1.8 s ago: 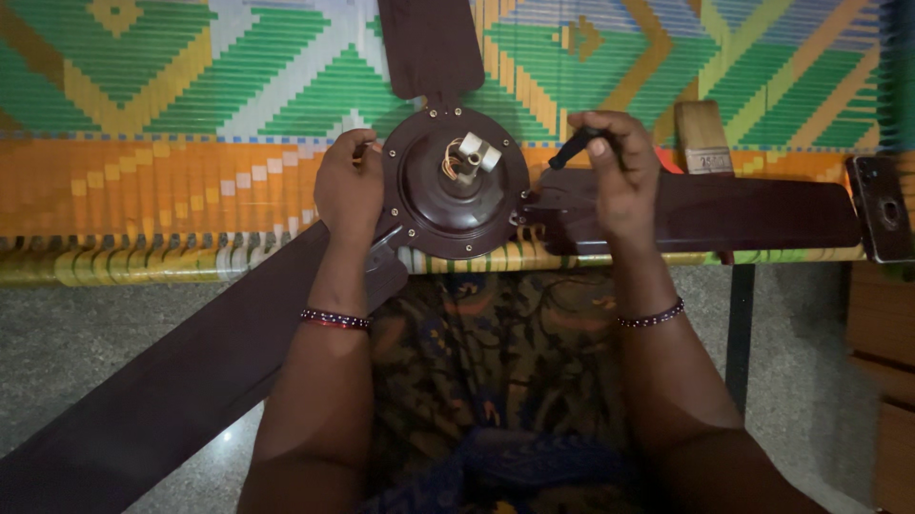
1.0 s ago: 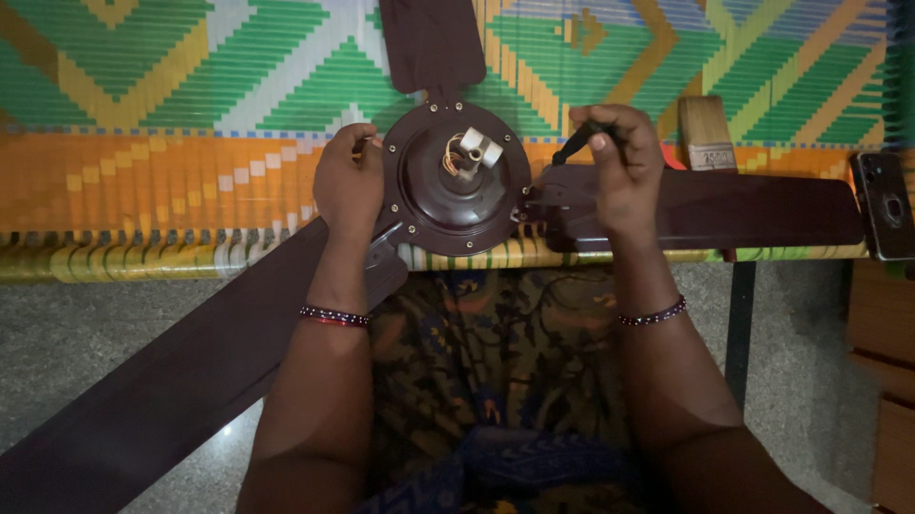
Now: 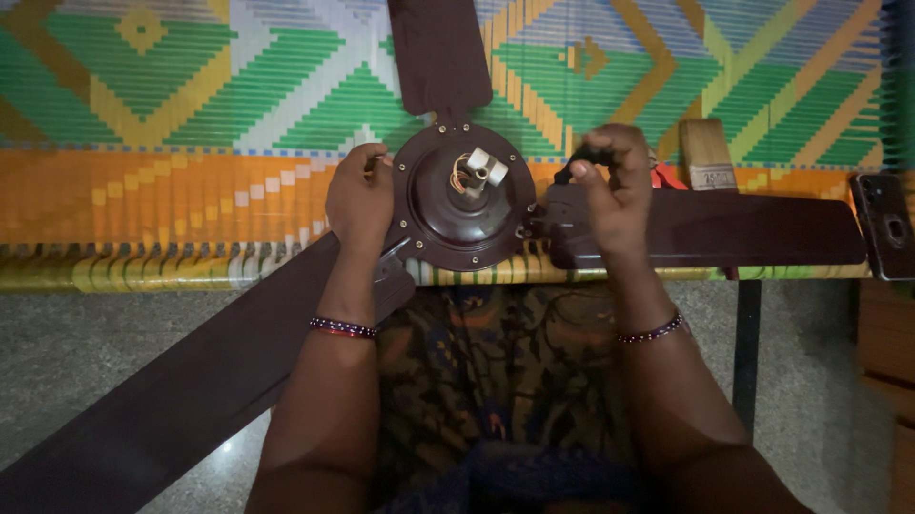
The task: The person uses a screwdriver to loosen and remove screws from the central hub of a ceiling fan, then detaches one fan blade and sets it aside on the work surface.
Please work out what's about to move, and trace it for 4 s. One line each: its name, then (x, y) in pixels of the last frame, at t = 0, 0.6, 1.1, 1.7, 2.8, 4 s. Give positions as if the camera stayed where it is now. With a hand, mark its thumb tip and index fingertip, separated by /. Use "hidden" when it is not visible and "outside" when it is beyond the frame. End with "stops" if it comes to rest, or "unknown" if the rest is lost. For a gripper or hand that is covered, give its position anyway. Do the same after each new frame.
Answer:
black-handled screwdriver: (570, 168) (571, 165) (571, 172) (573, 168) (615, 174) hidden
right hand: (571, 160)/(590, 137) (585, 158)/(593, 134) (582, 160)/(596, 147) (593, 153)/(592, 134) (640, 131)/(634, 123) (564, 179)/(563, 171)

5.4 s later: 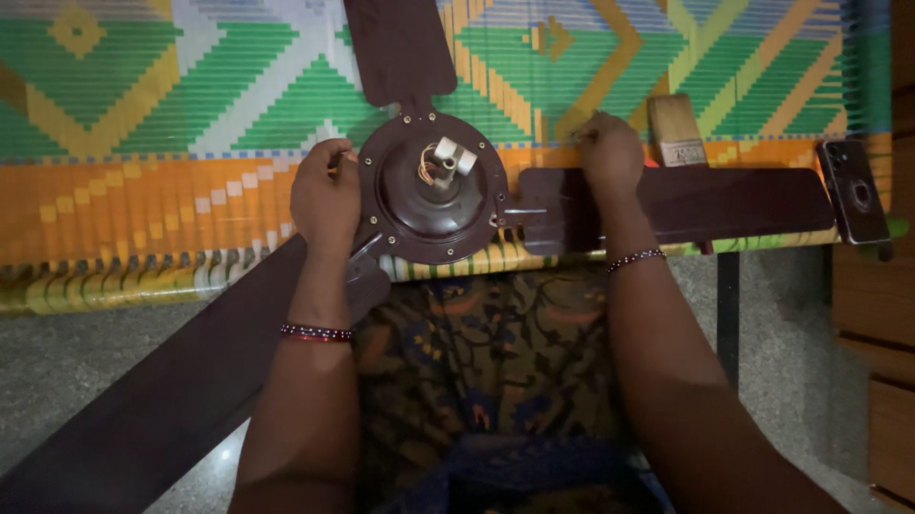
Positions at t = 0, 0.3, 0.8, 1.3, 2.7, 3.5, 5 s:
dark brown fan blade: (672, 206) (672, 206) (673, 205) (677, 200) (669, 185) (678, 196) (678, 196)
brown ceiling fan with round motor hub: (433, 187) (433, 187) (433, 187) (433, 187) (433, 187) (433, 187) (441, 204)
left hand: (350, 157)/(346, 146) (350, 155)/(344, 145) (349, 155)/(344, 144) (352, 154)/(345, 145) (352, 158)/(346, 148) (353, 157)/(347, 148) (371, 172)/(360, 185)
right hand: (586, 137)/(587, 132) (596, 128)/(597, 118) (579, 158)/(580, 150) (579, 161)/(576, 156) (699, 85)/(709, 90) (646, 125)/(655, 111) (499, 194)/(502, 192)

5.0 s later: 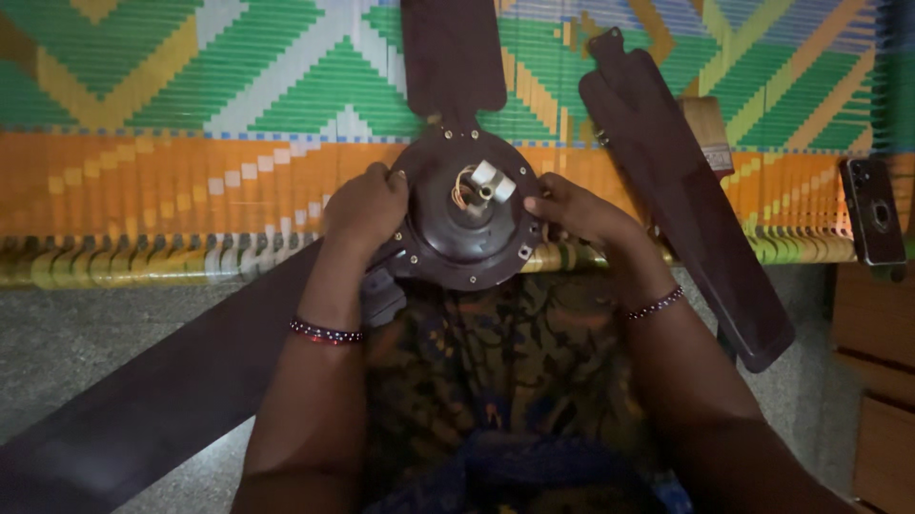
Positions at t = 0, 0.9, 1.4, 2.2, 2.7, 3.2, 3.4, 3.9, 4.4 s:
black-handled screwdriver: hidden (568, 170) (571, 180) (429, 188) (414, 188) (434, 203) stops
brown ceiling fan with round motor hub: (466, 208) (467, 190) (480, 194) stops
left hand: (398, 173)/(385, 184) (382, 153)/(375, 147) (364, 141)/(367, 135) (442, 205)/(427, 177) (436, 208)/(428, 186) (451, 221)/(439, 201) (455, 225)/(443, 210) (453, 216)/(431, 189) (456, 221)/(437, 197)
right hand: (524, 202)/(526, 199) (559, 172)/(563, 130) (571, 168)/(587, 150) (581, 285)/(592, 273) (680, 327)/(686, 334) (665, 313)/(673, 317) (657, 311)/(661, 297) (686, 327)/(677, 310) (672, 295)/(678, 299)

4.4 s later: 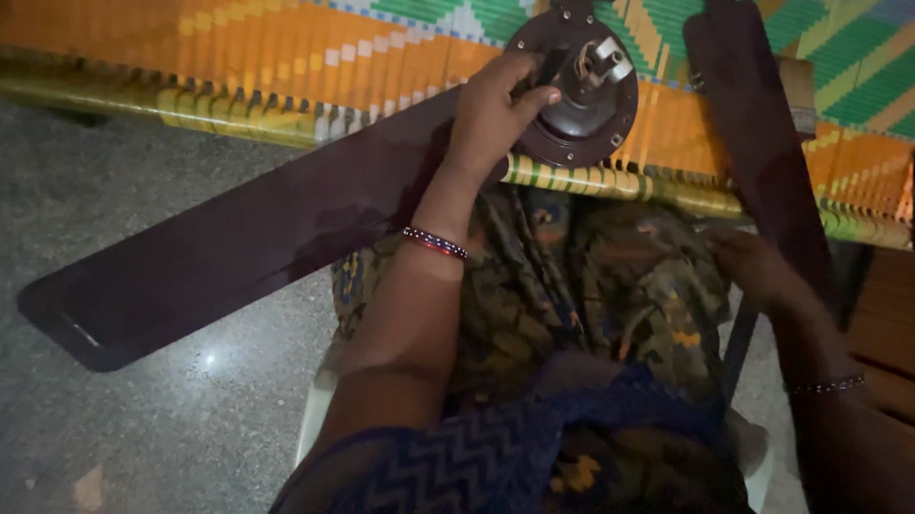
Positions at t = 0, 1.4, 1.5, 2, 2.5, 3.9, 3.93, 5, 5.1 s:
black-handled screwdriver: (543, 74) (549, 91) (551, 88) (551, 81) (550, 50) (564, 76) (565, 74) (572, 76) (574, 79)
left hand: (555, 97)/(541, 69) (566, 114)/(539, 70) (567, 112)/(538, 70) (574, 101)/(544, 55) (555, 57)/(557, 59) (587, 97)/(567, 56) (586, 97)/(572, 51) (589, 95)/(583, 73) (591, 97)/(582, 73)
right hand: (710, 244)/(712, 251) (712, 256)/(702, 249) (716, 251)/(709, 247) (701, 245)/(699, 234) (731, 264)/(728, 269) (695, 236)/(684, 240) (694, 237)/(684, 241) (728, 267)/(712, 261) (720, 254)/(706, 254)

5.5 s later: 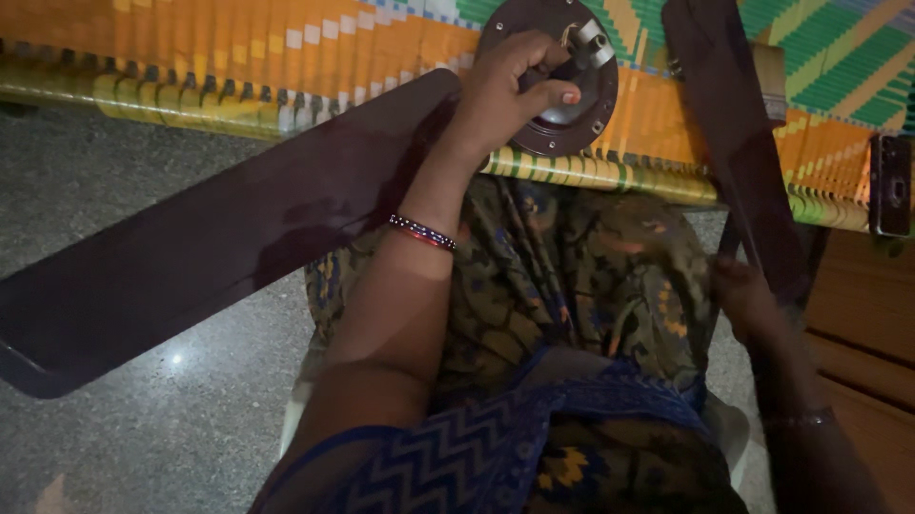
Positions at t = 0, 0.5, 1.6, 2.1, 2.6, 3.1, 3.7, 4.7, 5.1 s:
left hand: (578, 94)/(562, 66) (573, 94)/(562, 69) (575, 73)/(595, 67) (585, 88)/(583, 64) (565, 57)/(601, 46) (581, 83)/(590, 65) (589, 90)/(591, 69) (572, 74)/(600, 44) (582, 87)/(578, 62)
right hand: (708, 272)/(695, 265) (704, 242)/(690, 247) (683, 231)/(674, 228) (686, 239)/(675, 233) (695, 213)/(688, 212) (720, 244)/(710, 250) (708, 248)/(693, 248) (699, 258)/(684, 250) (697, 269)/(684, 239)

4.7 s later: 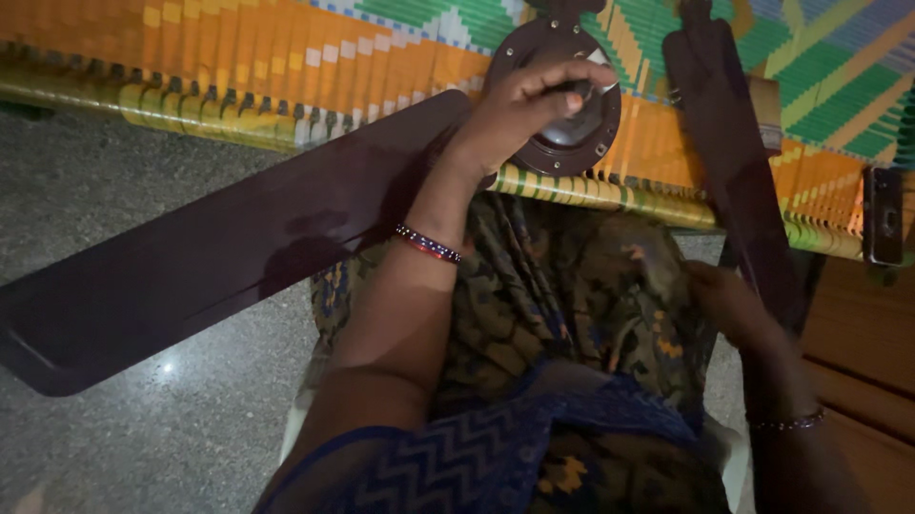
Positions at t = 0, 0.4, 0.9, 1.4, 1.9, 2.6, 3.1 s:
black-handled screwdriver: (572, 90) (567, 96) (571, 93) (570, 104) (558, 97) (556, 104) (567, 102)
left hand: (577, 103)/(603, 77) (585, 115)/(583, 93) (586, 112)/(602, 80) (587, 116)/(586, 95) (582, 116)/(580, 77) (583, 117)/(575, 92) (577, 116)/(577, 94)
right hand: (694, 280)/(679, 272) (692, 291)/(680, 261) (661, 254)/(668, 229) (644, 219)/(645, 223) (544, 202)/(570, 158) (569, 172)/(579, 159) (571, 169)/(581, 158)

